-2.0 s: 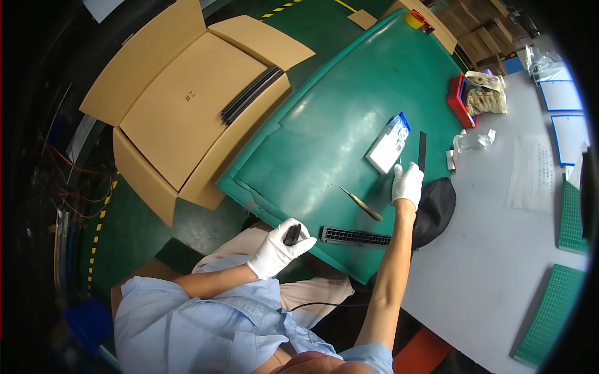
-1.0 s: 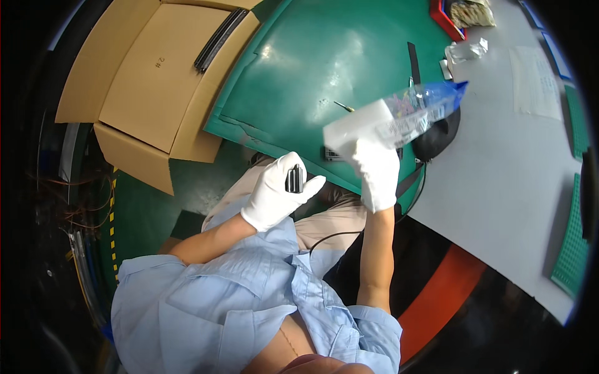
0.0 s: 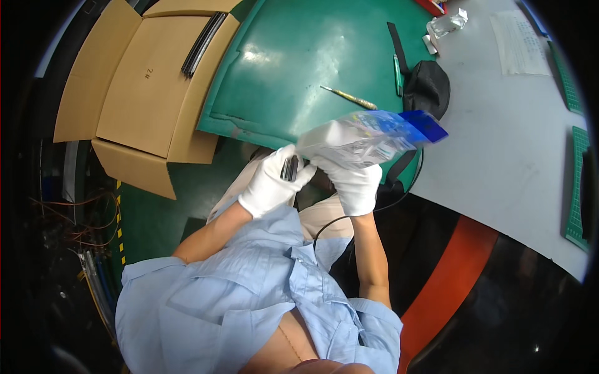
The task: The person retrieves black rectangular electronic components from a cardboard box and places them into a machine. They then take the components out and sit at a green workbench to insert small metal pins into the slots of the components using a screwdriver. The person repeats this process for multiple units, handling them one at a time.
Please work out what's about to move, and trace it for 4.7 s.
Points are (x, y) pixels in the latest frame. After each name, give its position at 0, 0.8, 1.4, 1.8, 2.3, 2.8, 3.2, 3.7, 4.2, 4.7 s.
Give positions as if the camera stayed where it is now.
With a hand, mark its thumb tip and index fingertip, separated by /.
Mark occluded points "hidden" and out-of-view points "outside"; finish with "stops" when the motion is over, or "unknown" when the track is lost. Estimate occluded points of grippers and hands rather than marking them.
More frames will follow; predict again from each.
long black plastic grille: (290, 168) (283, 185) (300, 131) (285, 151) (290, 170) (285, 180) (281, 182) (274, 178) (267, 157) (269, 172)
blue and white plastic packet: (369, 138) (390, 140) (374, 59) (362, 52) stops
slim green utility knife: (398, 75) (398, 75) (398, 75) (398, 75) (386, 63) (393, 71) (363, 52) (368, 58) stops
left hand: (310, 177)/(299, 169) (308, 184)/(292, 187) (332, 131)/(325, 139) (320, 123)/(320, 130) (328, 149)/(326, 156) (326, 159)/(323, 163) (323, 157)/(320, 162) (313, 150)/(309, 157) (298, 159)/(283, 161) (304, 178)/(284, 175)
right hand: (311, 177)/(329, 152) (351, 157)/(363, 146) (356, 73)/(370, 71) (376, 63)/(390, 67) (387, 76)/(394, 81) (383, 76)/(389, 86) (365, 64)/(369, 63) (352, 124)/(355, 117) (345, 146)/(347, 127) (342, 139)/(348, 121)

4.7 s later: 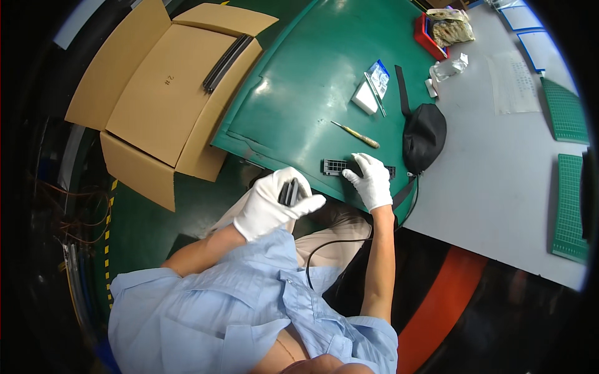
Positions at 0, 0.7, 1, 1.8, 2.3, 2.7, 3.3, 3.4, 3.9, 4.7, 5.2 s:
long black plastic grille: (289, 193) (275, 196) (300, 202) (275, 179) (283, 204) (282, 210) (281, 207) (281, 207) (273, 225) (280, 241) (282, 239)
yellow-handled screwdriver-like tool: (358, 136) (355, 130) (332, 198) (287, 244) (289, 227) (286, 233) (275, 257) (275, 258) (268, 264) (307, 225) (323, 207)
left hand: (321, 201)/(303, 196) (303, 202)/(290, 193) (308, 209)/(305, 193) (283, 165)/(290, 171) (295, 190)/(300, 197) (293, 193)/(299, 203) (291, 193)/(296, 202) (291, 191)/(297, 201) (267, 202)/(277, 228) (271, 227)/(274, 255) (273, 226)/(276, 254)
right hand: (348, 172)/(355, 156) (357, 137)/(360, 130) (309, 196)/(317, 197) (270, 241)/(290, 212) (290, 233)/(296, 226) (295, 243)/(292, 231) (285, 261)/(281, 253) (283, 263)/(279, 255) (271, 266)/(277, 264) (309, 232)/(316, 232) (324, 213)/(329, 212)

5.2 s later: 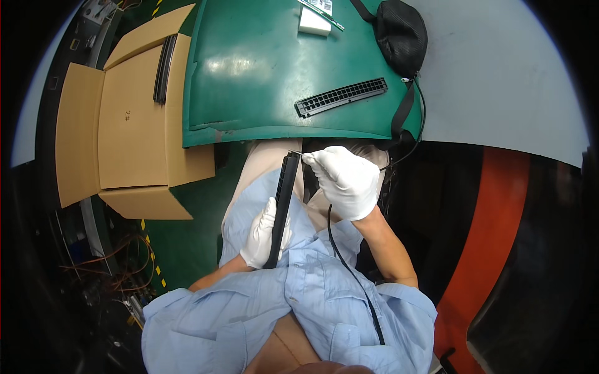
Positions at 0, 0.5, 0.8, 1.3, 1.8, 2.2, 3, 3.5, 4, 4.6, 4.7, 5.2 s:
long black plastic grille: (283, 208) (280, 207) (281, 205) (286, 162) (275, 195) (282, 203) (293, 216) (248, 146) (255, 162) (254, 167) (259, 171) (271, 203)
yellow-handled screwdriver-like tool: (305, 155) (320, 149) (314, 156) (312, 157) (296, 180) (296, 207) (300, 213) (303, 217) (269, 196) (276, 224) (275, 220) (282, 195)
left hand: (267, 198)/(284, 225) (271, 190)/(282, 220) (269, 188)/(285, 216) (255, 144)/(291, 145) (248, 165)/(282, 199) (260, 173)/(282, 206) (283, 198)/(301, 202) (218, 129)/(206, 116) (250, 127)/(268, 137) (232, 131)/(260, 154) (238, 138)/(261, 165) (256, 175)/(274, 215)
right hand: (312, 162)/(317, 158) (297, 150)/(293, 146) (289, 167)/(289, 161) (277, 180)/(287, 164) (303, 187)/(306, 176) (320, 211)/(308, 204) (307, 204)/(318, 197) (270, 212)/(283, 190) (280, 201)/(278, 195) (285, 228)/(282, 223) (285, 222)/(282, 217) (293, 199)/(291, 193)

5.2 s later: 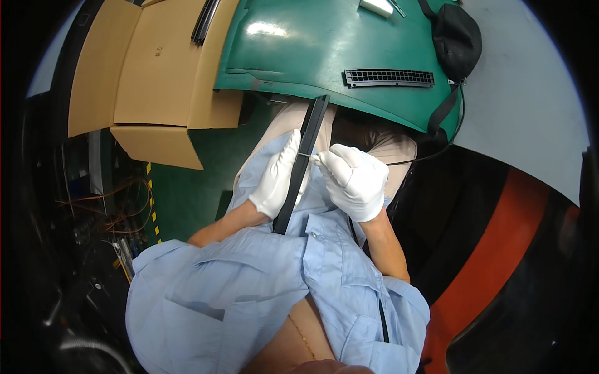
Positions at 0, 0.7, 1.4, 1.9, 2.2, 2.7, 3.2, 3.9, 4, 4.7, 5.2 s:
long black plastic grille: (301, 163) (308, 172) (308, 147) (317, 156) (323, 170) (347, 173) (283, 115) (296, 113) (296, 113) (308, 164) (314, 173)
yellow-handled screwdriver-like tool: (314, 157) (346, 117) (330, 143) (327, 183) (337, 164) (363, 184) (318, 188) (300, 184) (302, 197) (326, 151) (360, 115)
left hand: (292, 130)/(301, 176) (296, 149)/(309, 184) (284, 99)/(312, 150) (299, 105)/(316, 162) (300, 120)/(325, 171) (350, 166)/(367, 132) (279, 69)/(292, 73) (309, 84)/(315, 93) (306, 82)/(315, 91) (296, 136)/(312, 172) (302, 150)/(309, 183)
right hand: (324, 164)/(325, 156) (355, 124)/(362, 126) (339, 141)/(344, 132) (348, 195)/(334, 181) (357, 174)/(348, 161) (331, 191)/(350, 187) (295, 175)/(302, 149) (316, 191)/(310, 181) (316, 204)/(307, 194) (338, 165)/(333, 153) (371, 128)/(370, 116)

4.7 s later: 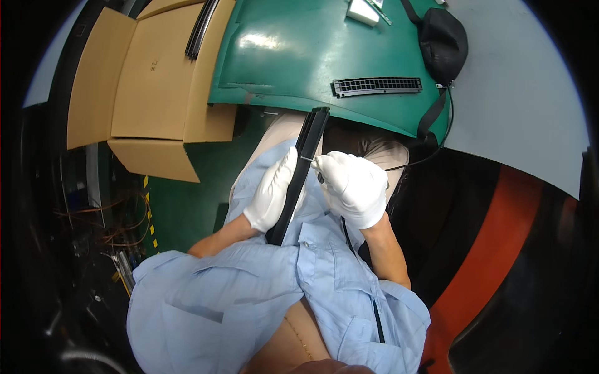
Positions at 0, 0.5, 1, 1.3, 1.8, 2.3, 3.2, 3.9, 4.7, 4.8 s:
long black plastic grille: (299, 175) (305, 183) (315, 138) (308, 162) (314, 178) (317, 180) (288, 136) (291, 126) (289, 93) (282, 73)
yellow-handled screwdriver-like tool: (315, 162) (347, 125) (335, 152) (357, 170) (327, 168) (329, 186) (330, 184) (365, 185) (330, 137) (327, 128)
left hand: (286, 148)/(303, 182) (293, 162)/(300, 193) (296, 113)/(317, 124) (301, 123)/(311, 160) (306, 139)/(313, 174) (307, 140)/(314, 179) (233, 70)/(271, 91) (261, 87)/(272, 91) (287, 80)/(286, 76) (284, 60)/(281, 56)
right hand: (328, 175)/(322, 163) (358, 137)/(356, 126) (306, 158)/(322, 114) (331, 171)/(353, 139) (347, 179)/(340, 167) (349, 198)/(343, 185) (299, 191)/(307, 170) (328, 182)/(325, 183) (308, 135)/(312, 129) (310, 123)/(317, 111)

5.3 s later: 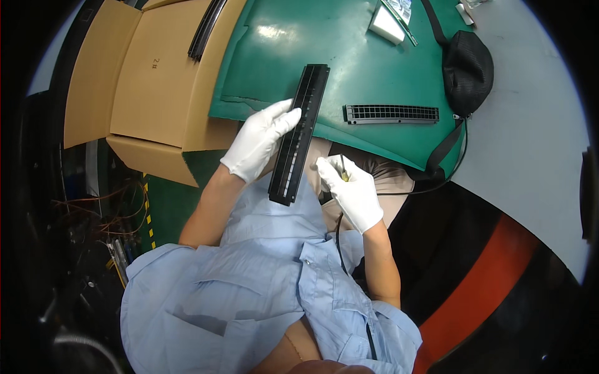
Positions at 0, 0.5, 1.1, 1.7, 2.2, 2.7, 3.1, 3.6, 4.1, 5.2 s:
long black plastic grille: (299, 134) (299, 159) (299, 151) (285, 75) stops
long black plastic grille: (391, 114) (391, 114) (391, 114) (398, 114) (367, 149) (317, 179) (315, 178) (305, 183) (321, 169) (309, 165)
yellow-handled screwdriver-like tool: (344, 174) (337, 180) (331, 179) (357, 162) (404, 156) (348, 188) (348, 188) (340, 180) (348, 203) (313, 187)
left hand: (297, 112)/(304, 103) (303, 139)/(304, 128) (297, 133)/(298, 123) (381, 121)/(381, 91) (340, 190)/(333, 158) (338, 195)/(346, 174) (334, 186)/(343, 176) (302, 127)/(330, 150) (303, 119)/(330, 142) (330, 137)/(337, 155)
right hand: (317, 164)/(317, 170) (305, 178)/(307, 189) (302, 177)/(304, 183) (346, 162)/(348, 155) (375, 139)/(377, 150) (315, 190)/(319, 162) (313, 191)/(317, 163) (301, 179)/(313, 163) (327, 192)/(333, 162) (326, 194)/(326, 189)

